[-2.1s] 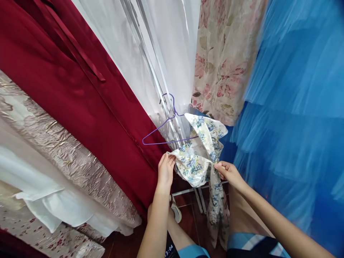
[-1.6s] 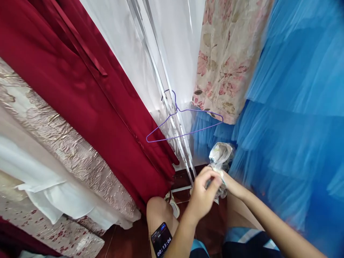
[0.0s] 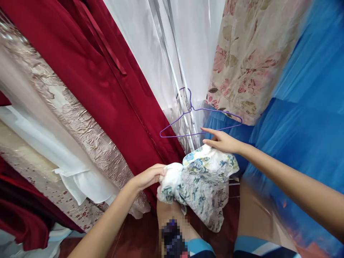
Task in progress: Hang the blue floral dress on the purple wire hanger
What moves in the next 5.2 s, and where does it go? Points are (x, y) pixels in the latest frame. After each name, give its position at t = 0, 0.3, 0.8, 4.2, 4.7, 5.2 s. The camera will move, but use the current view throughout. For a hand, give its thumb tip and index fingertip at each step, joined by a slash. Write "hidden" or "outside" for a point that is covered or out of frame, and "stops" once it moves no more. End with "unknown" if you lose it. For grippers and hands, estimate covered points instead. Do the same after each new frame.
blue floral dress: (202, 183) (199, 182) (191, 166) hidden hidden (195, 178)
purple wire hanger: (197, 120) (197, 120) (199, 122) hidden (186, 126) (186, 126)
left hand: (168, 177)/(175, 176) (165, 174)/(165, 180) (166, 126)/(170, 130) unknown
right hand: (205, 142)/(202, 129) (209, 142)/(206, 131) (207, 151)/(203, 139) unknown

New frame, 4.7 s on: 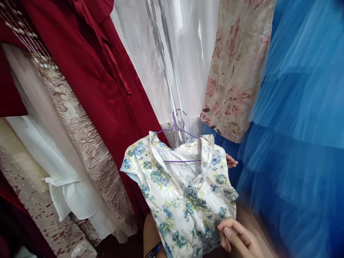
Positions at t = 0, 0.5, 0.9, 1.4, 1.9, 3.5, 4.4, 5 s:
blue floral dress: hidden (187, 193) (183, 191) (185, 182) (187, 183) (193, 183) (210, 217) (202, 178)

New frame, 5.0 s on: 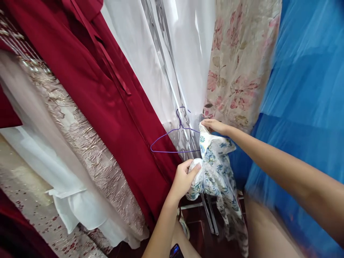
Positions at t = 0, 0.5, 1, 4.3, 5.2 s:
blue floral dress: (215, 176) (201, 171) (199, 178) (207, 191) (208, 190)
purple wire hanger: (182, 138) (183, 138) (184, 135) (195, 138) (195, 138)
left hand: (201, 166)/(200, 170) (158, 167)/(162, 168) (162, 140)/(161, 134) (207, 230)/(205, 229) (211, 233)/(210, 233)
right hand: (201, 124)/(206, 127) (199, 130)/(196, 133) (210, 134)/(206, 134) (231, 239)/(231, 252) (235, 234)/(238, 250)

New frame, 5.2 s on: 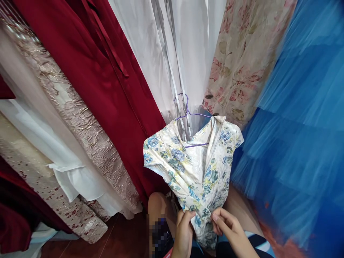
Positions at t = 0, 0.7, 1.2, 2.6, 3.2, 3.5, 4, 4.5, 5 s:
blue floral dress: (196, 176) (195, 173) (195, 171) (196, 163) (193, 157) (194, 157) (195, 156) (194, 150) (211, 160)
left hand: (193, 210)/(193, 210) (193, 207)/(193, 207) (195, 209)/(193, 208) (204, 194)/(206, 195) (205, 197)/(210, 194) (205, 193)/(209, 192) (192, 125)/(194, 126) (148, 126)/(148, 125) (177, 151)/(178, 151)
right hand: (213, 212)/(214, 224) (209, 207)/(211, 221) (202, 188)/(204, 189) (204, 184)/(206, 196) (194, 131)/(195, 137) (194, 125)/(194, 128) (193, 128)/(195, 132) (197, 149)/(200, 154) (224, 159)/(225, 163)

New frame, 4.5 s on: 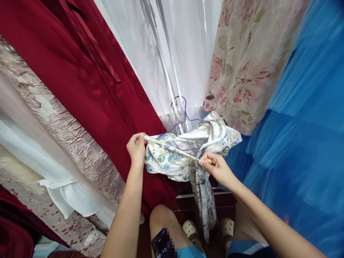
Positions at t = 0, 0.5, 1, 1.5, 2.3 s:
blue floral dress: (196, 161) (216, 171) (213, 197) (206, 210) (187, 177)
left hand: (144, 135)/(145, 134) (177, 161)/(178, 161) (207, 175)/(210, 176) (193, 196)/(199, 195) (149, 152)/(152, 155)
right hand: (199, 161)/(203, 166) (231, 170)/(232, 174) (212, 176)/(205, 182) (214, 190)/(202, 187) (205, 147)/(202, 135)

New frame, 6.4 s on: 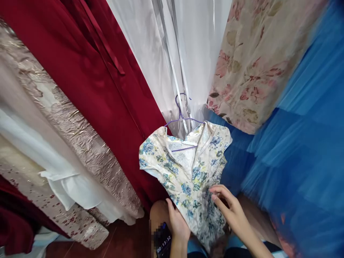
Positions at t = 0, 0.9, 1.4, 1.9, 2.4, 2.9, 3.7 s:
blue floral dress: (191, 179) (191, 172) (192, 172) (189, 169) (195, 174) (194, 159) (192, 173)
left hand: (170, 196)/(183, 186) (189, 206)/(177, 200) (207, 210)/(213, 217) (208, 217)/(215, 221) (187, 137)/(189, 142) (166, 122)/(168, 130) (181, 130)/(181, 139)
right hand: (214, 195)/(210, 192) (202, 203)/(204, 218) (209, 178)/(210, 187) (187, 130)/(186, 131) (191, 141)/(190, 150) (196, 153)/(195, 163) (182, 144)/(186, 155)

